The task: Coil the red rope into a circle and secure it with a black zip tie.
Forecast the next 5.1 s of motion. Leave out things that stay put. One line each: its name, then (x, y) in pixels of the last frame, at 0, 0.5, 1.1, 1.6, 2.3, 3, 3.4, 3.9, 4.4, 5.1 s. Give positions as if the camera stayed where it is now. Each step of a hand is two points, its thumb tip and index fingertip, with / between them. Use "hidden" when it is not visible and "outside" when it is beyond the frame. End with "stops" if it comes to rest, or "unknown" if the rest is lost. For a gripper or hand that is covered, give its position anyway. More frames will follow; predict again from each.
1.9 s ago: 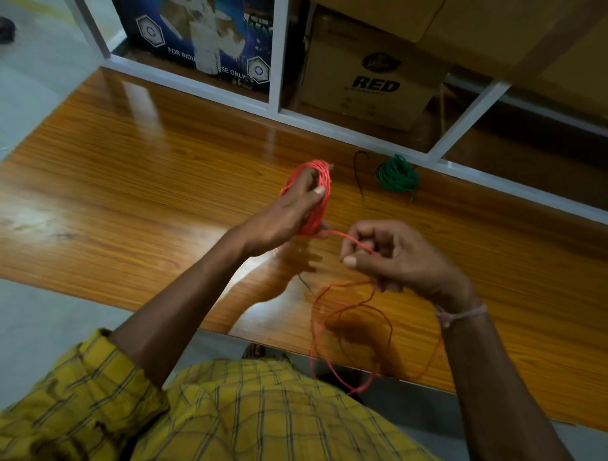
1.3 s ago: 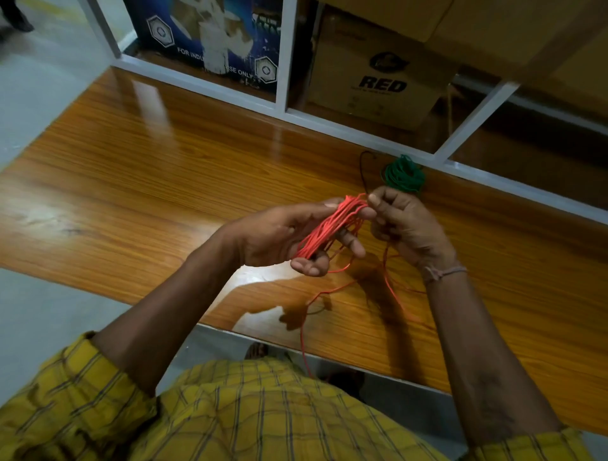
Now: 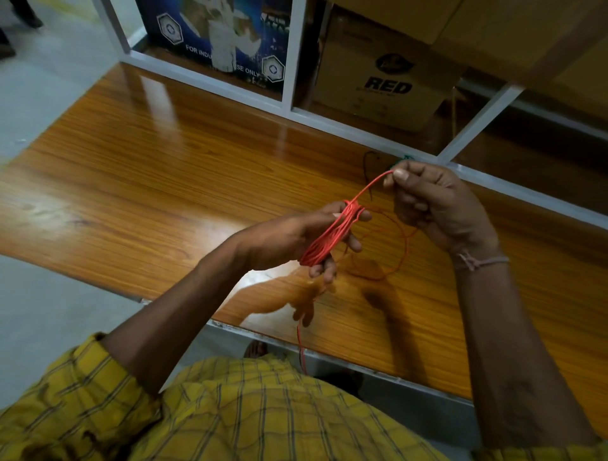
red rope: (332, 233) (331, 223) (316, 200) (331, 234) (326, 193) (304, 202) (317, 233) (320, 200) (293, 184) (311, 245)
left hand: (340, 217)/(366, 218) (336, 205)/(363, 206) (331, 192)/(337, 175) (339, 215)/(365, 219) (326, 167)/(351, 165) (316, 194)/(322, 179) (325, 218)/(348, 220) (322, 177)/(352, 178) (309, 178)/(312, 164) (318, 226)/(347, 237)
right hand: (395, 173)/(386, 188) (358, 203)/(350, 207) (322, 288)/(311, 288) (373, 194)/(373, 202) (321, 245)/(309, 237) (355, 247)/(340, 243) (391, 177)/(385, 183) (339, 231)/(331, 242) (319, 274)/(304, 269) (362, 192)/(364, 196)

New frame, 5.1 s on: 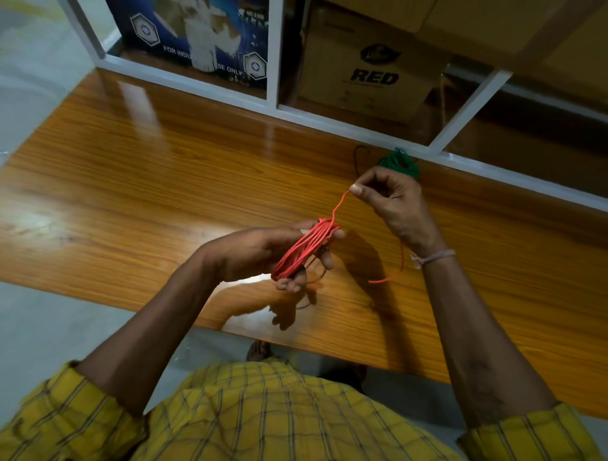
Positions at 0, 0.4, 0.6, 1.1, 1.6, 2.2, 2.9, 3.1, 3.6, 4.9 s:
red rope: (304, 249) (289, 190) (291, 190) (304, 219) (316, 239) (326, 239) (318, 218) (310, 219) (299, 219) (314, 241)
black zip tie: (355, 163) (355, 163) (355, 163) (355, 163) (355, 163) (355, 163) (358, 159) (356, 159) (344, 169) (325, 215)
left hand: (309, 230)/(340, 239) (283, 170)/(322, 166) (290, 170)/(306, 161) (309, 210)/(322, 205) (311, 206)/(323, 237) (335, 203)/(323, 210) (315, 192)/(308, 192) (307, 193)/(299, 194) (293, 194)/(286, 194) (316, 210)/(307, 212)
right hand: (353, 191)/(355, 195) (316, 253)/(308, 262) (295, 284)/(296, 301) (326, 219)/(338, 218) (339, 213)/(349, 218) (351, 214)/(357, 220) (357, 167)/(363, 168) (354, 168)/(357, 168) (354, 178)/(353, 179) (347, 224)/(349, 228)

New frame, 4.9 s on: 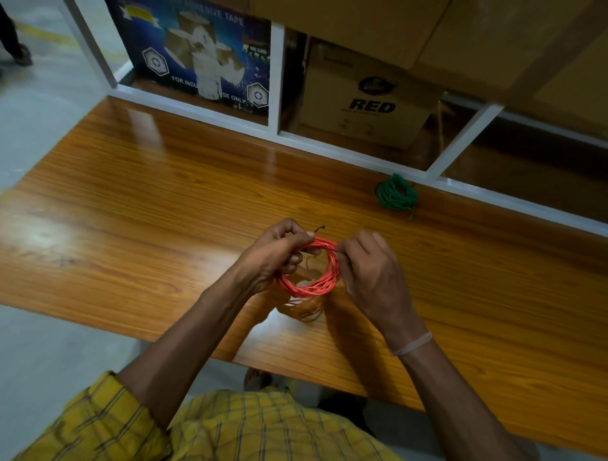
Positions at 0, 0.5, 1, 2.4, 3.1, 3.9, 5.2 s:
red rope: (310, 267) (306, 261) (310, 275) (313, 273) (314, 270) (317, 271) (302, 291)
black zip tie: (321, 241) (320, 239) (343, 232) (328, 252) (328, 250) (332, 249) (325, 255)
left hand: (312, 236)/(303, 238) (308, 231)/(308, 224) (318, 239)/(318, 242) (315, 231)/(322, 239) (317, 229)/(323, 238) (325, 234)/(332, 239) (328, 247)/(328, 262)
right hand: (343, 251)/(344, 255) (338, 251)/(340, 246) (340, 229)/(349, 218) (342, 253)/(345, 260) (337, 248)/(341, 256) (346, 248)/(342, 250) (336, 240)/(339, 245)

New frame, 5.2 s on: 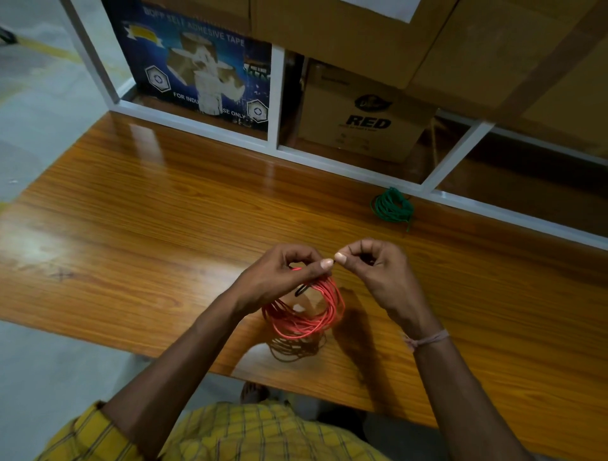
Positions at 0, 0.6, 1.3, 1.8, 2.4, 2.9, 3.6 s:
red rope: (303, 304) (299, 311) (309, 315) (321, 304) (355, 215) (348, 211) (362, 217)
black zip tie: (325, 269) (344, 256) (344, 252) (344, 242) (332, 187) (317, 182) (329, 189)
green rope coil: (392, 206) (392, 206) (392, 206) (392, 206) (392, 206) (388, 206) (407, 226)
left hand: (328, 260)/(328, 275) (318, 274)/(313, 283) (324, 274)/(320, 283) (329, 263)/(325, 273) (344, 192)/(351, 203) (346, 227)/(338, 204) (364, 233)/(355, 215)
right hand: (336, 254)/(339, 258) (376, 235)/(374, 240) (343, 251)/(344, 257) (341, 240)/(342, 244) (374, 200)/(376, 191) (371, 231)/(392, 196) (391, 237)/(405, 217)

